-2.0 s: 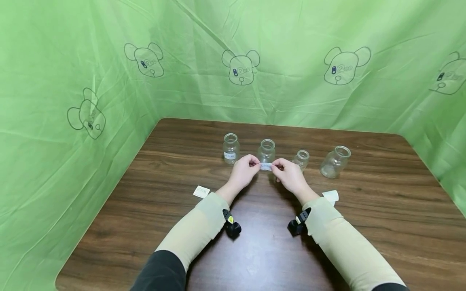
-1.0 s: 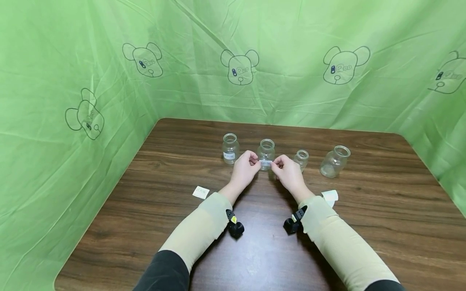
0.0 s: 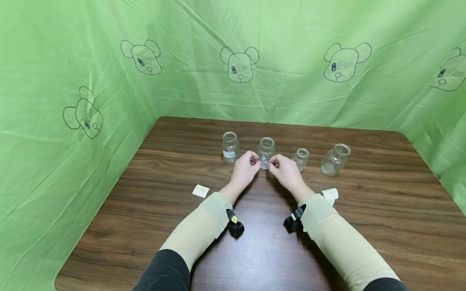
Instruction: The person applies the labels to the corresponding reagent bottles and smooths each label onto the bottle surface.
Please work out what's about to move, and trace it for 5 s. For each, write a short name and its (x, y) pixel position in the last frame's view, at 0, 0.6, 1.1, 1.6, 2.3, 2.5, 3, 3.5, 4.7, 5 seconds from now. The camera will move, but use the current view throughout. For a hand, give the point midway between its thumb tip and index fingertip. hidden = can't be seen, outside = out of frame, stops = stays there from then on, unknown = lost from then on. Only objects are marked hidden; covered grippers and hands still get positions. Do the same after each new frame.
left hand: (258, 161) (263, 168) (260, 162) (259, 161) (258, 159) (258, 160) (258, 160) (258, 159) (258, 154) (261, 151)
right hand: (269, 164) (268, 167) (271, 165) (272, 162) (273, 157) (272, 157) (271, 162) (272, 159) (272, 155) (270, 151)

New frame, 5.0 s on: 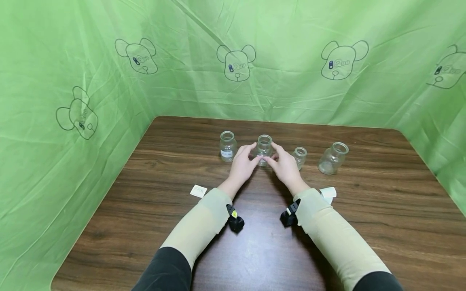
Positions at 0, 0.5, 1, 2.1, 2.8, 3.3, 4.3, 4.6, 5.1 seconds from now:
white bottle label: (198, 191) (198, 191) (198, 191) (198, 191) (198, 191) (198, 191) (199, 192) (200, 189) (218, 174)
left hand: (258, 150) (255, 151) (256, 154) (248, 154) (237, 166) (217, 173) (201, 194) (202, 190) (220, 175)
right hand: (268, 150) (269, 151) (267, 154) (275, 155) (280, 166) (286, 175) (305, 179) (307, 179) (301, 176)

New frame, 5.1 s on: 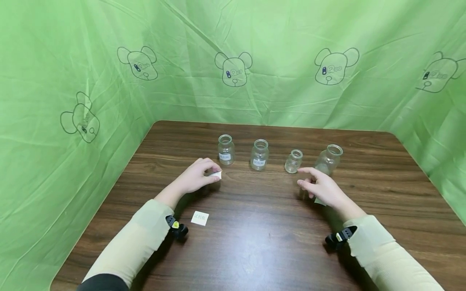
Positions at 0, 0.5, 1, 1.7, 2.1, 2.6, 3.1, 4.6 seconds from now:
white bottle label: (216, 175) (239, 173) (260, 171) (271, 173) (273, 174) (270, 176) (267, 175) (264, 172)
label backing paper: hidden hidden hidden hidden hidden (275, 177) (284, 177) (332, 192)
left hand: (218, 176) (241, 174) (261, 170) (270, 173) (272, 176) (264, 175) (259, 172) (258, 170)
right hand: (297, 177) (285, 178) (272, 176) (272, 176) (273, 177) (279, 179) (292, 180) (337, 190)

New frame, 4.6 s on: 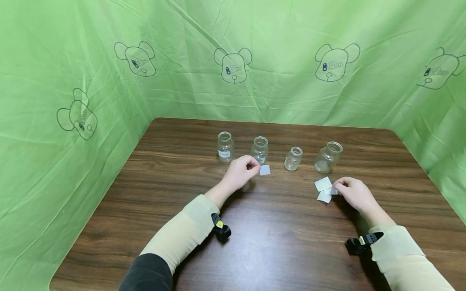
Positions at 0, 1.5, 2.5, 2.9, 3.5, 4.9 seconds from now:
white bottle label: (264, 170) (287, 170) (290, 169) (293, 167) stops
left hand: (258, 167) (286, 175) (284, 168) (287, 167) (288, 164) (288, 162)
right hand: (336, 187) (290, 170) (298, 170) (301, 167) (303, 165) (302, 161)

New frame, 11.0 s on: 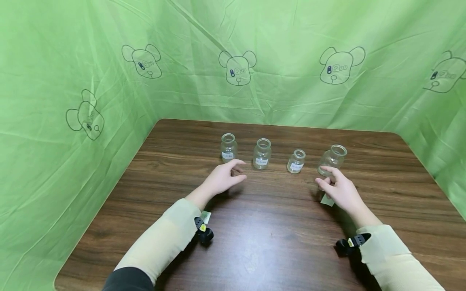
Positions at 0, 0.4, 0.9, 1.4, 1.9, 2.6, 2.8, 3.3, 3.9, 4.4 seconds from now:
white bottle label: (206, 217) (206, 217) (206, 217) (206, 217) (206, 217) (203, 206) (204, 201) (213, 186) (234, 176) (249, 173)
left hand: (244, 170) (231, 174) (217, 181) (208, 197) (203, 210) (203, 209) (205, 204) (213, 187) (233, 177) (249, 174)
right hand: (319, 174) (320, 176) (324, 179) (326, 180) (327, 180) (327, 179) (327, 179) (325, 177) (314, 176) (301, 175)

